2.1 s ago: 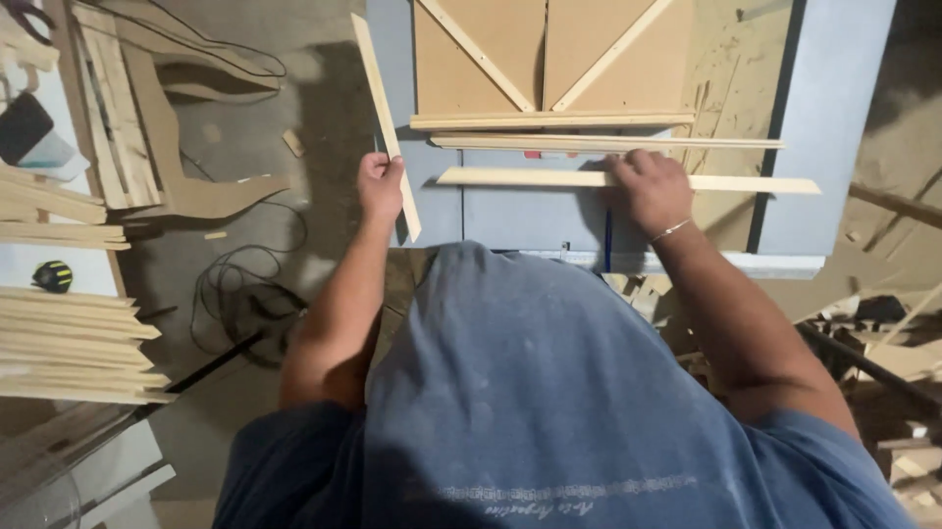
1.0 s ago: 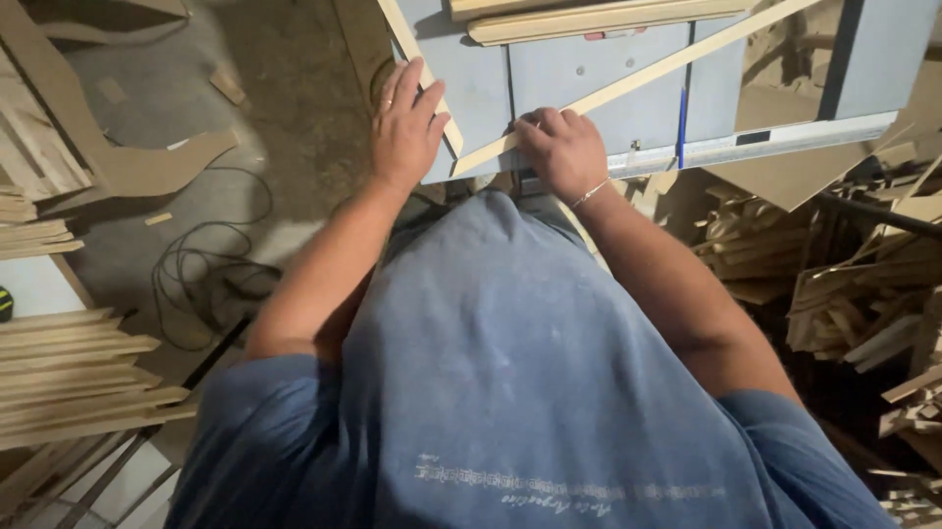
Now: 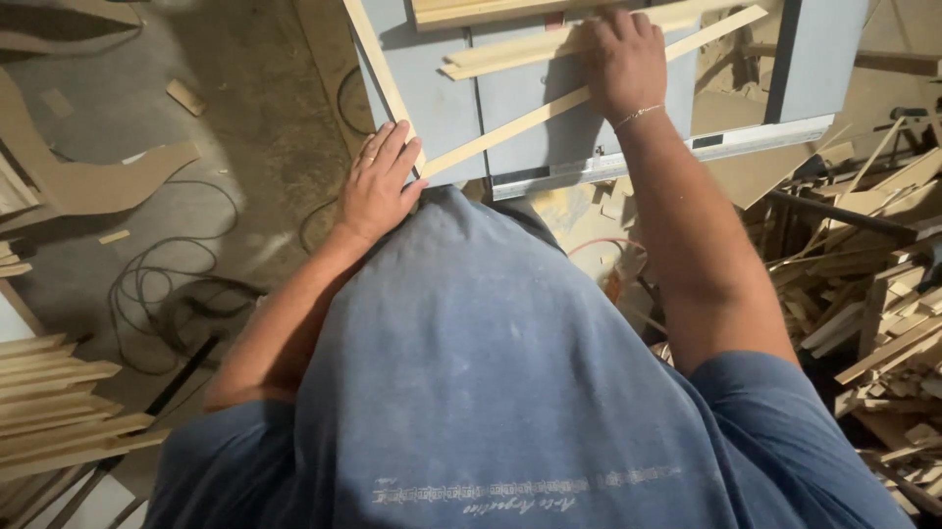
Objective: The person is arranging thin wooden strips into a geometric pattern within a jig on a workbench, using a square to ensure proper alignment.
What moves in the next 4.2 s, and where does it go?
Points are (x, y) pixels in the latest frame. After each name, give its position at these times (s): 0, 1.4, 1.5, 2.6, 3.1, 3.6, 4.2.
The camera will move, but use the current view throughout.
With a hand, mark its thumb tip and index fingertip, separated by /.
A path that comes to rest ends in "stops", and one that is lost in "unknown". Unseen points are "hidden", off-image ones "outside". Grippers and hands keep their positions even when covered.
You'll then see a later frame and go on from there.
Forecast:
shorter mitered wooden strip: (381, 71) (365, 36) (369, 40) (421, 4) stops
long mitered wooden strip: (611, 32) (624, 39) (619, 52) (577, 149) (560, 171) (543, 188) (513, 174)
thin stacked wooden strips: (571, 49) (566, 66) (562, 77) (571, 70) stops
left hand: (424, 180)/(419, 142) (418, 174)/(415, 143) (420, 172)/(417, 146) (463, 145)/(478, 139) (475, 172)/(467, 171) (445, 183)/(464, 145) (462, 183)/(462, 165)
right hand: (600, 51)/(592, 18) (591, 52)/(592, 42) (590, 55)/(594, 48) (548, 145)/(566, 133) (557, 168)/(574, 166) (546, 183)/(562, 178) (544, 196)/(556, 176)

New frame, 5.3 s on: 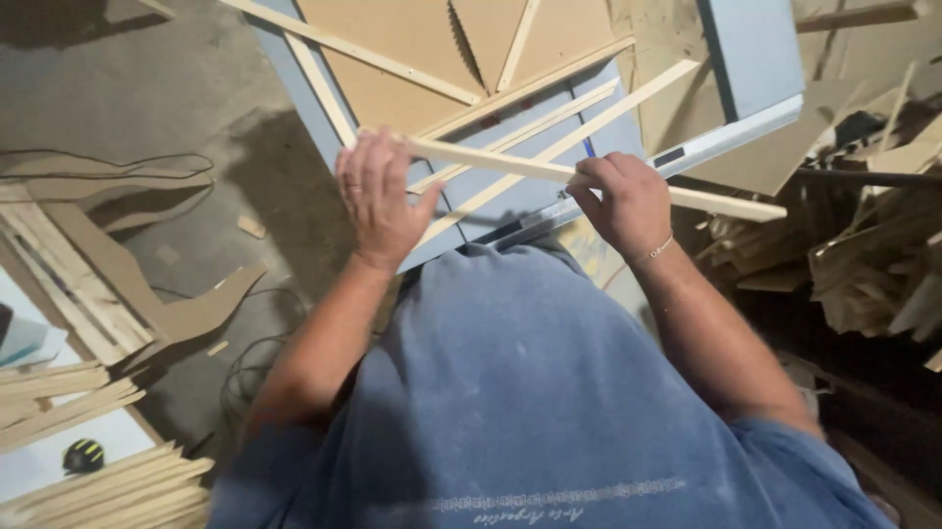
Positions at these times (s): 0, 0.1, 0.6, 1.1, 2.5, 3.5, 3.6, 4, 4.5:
shorter mitered wooden strip: (341, 125) (341, 125) (341, 125) (341, 125) (367, 169) (356, 150) (355, 147) (345, 131) (346, 128)
long mitered wooden strip: (567, 173) (552, 176) (533, 184) (512, 107) (544, 76) stops
blue pen: (590, 151) (590, 151) (590, 151) (590, 151) (590, 151) (595, 168) (596, 173) (675, 166) (770, 50)
left hand: (445, 177)/(408, 141) (454, 187)/(434, 155) (447, 201)/(421, 186) (349, 174)/(282, 142) (409, 263)/(394, 212) (417, 256)/(389, 213) stops
right hand: (576, 183)/(581, 168) (561, 181)/(565, 171) (539, 169)/(542, 174) (572, 109)/(569, 100) (493, 207)/(488, 187) (600, 196)/(612, 186) (605, 207)/(614, 192) (705, 175)/(699, 165) (782, 76)/(788, 74)

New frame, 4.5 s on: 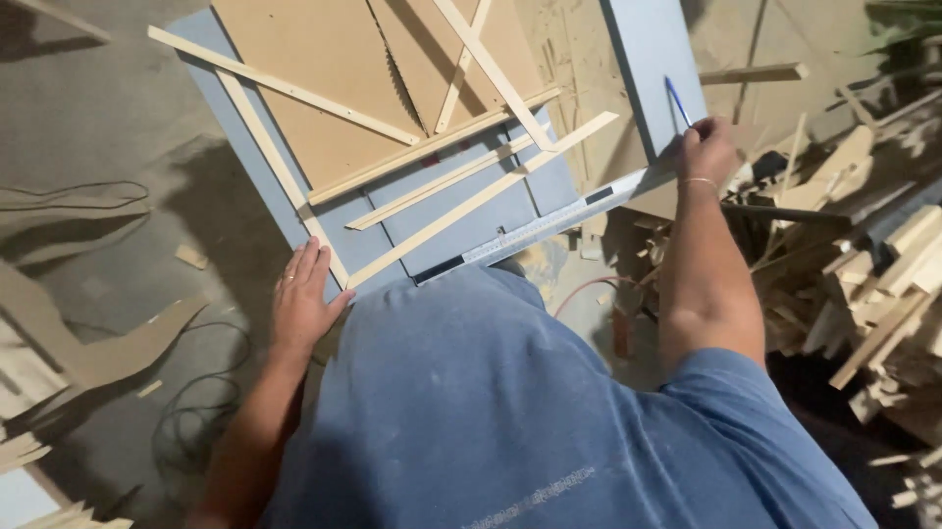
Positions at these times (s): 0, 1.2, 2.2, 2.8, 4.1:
shorter mitered wooden strip: (278, 169) (309, 219) (328, 239) (333, 248) (318, 232)
medium mitered wooden strip: (489, 194) (492, 215) (492, 216) (495, 210) (497, 207)
blue pen: (679, 104) (664, 117) stops
right hand: (693, 126)/(698, 124) (430, 252)/(426, 244) stops

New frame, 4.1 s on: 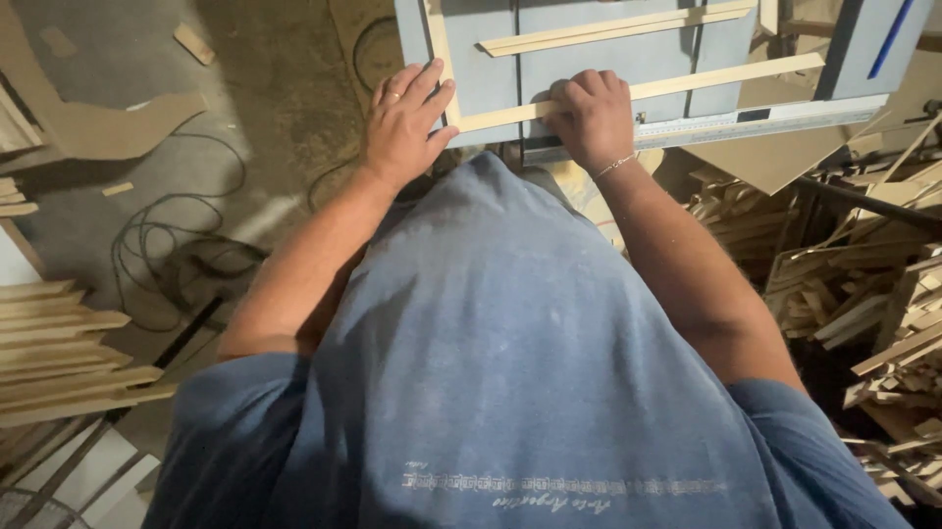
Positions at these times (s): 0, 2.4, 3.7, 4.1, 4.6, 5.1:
shorter mitered wooden strip: (439, 41) outside outside (432, 11) (434, 27) (431, 27)
right hand: (554, 116)/(558, 99) (892, 330)/(902, 335) (500, 110)/(496, 84) (490, 118)/(488, 88) (490, 100)/(483, 80) (486, 114)/(475, 89)

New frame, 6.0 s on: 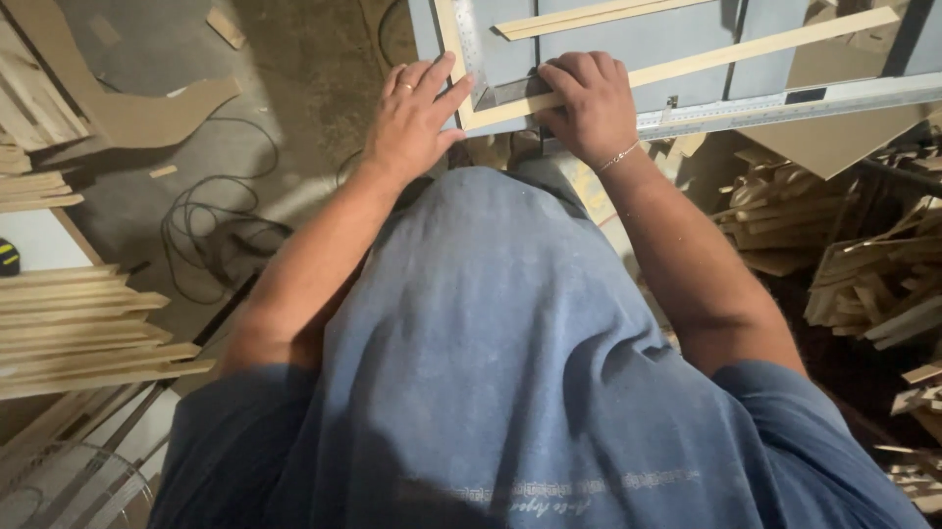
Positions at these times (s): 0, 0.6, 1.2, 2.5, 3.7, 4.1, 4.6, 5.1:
shorter mitered wooden strip: (450, 38) (453, 48) (451, 43) (452, 57) (459, 68) (462, 72) stops
medium mitered wooden strip: (677, 68) (673, 75) (661, 79) (671, 76) stops
right hand: (543, 107)/(544, 68) (535, 113)/(540, 69) (540, 114)/(548, 69) (586, 93)/(600, 71) (583, 98)/(587, 84) (575, 102)/(583, 81) (513, 126)/(510, 74) (510, 113)/(499, 78)

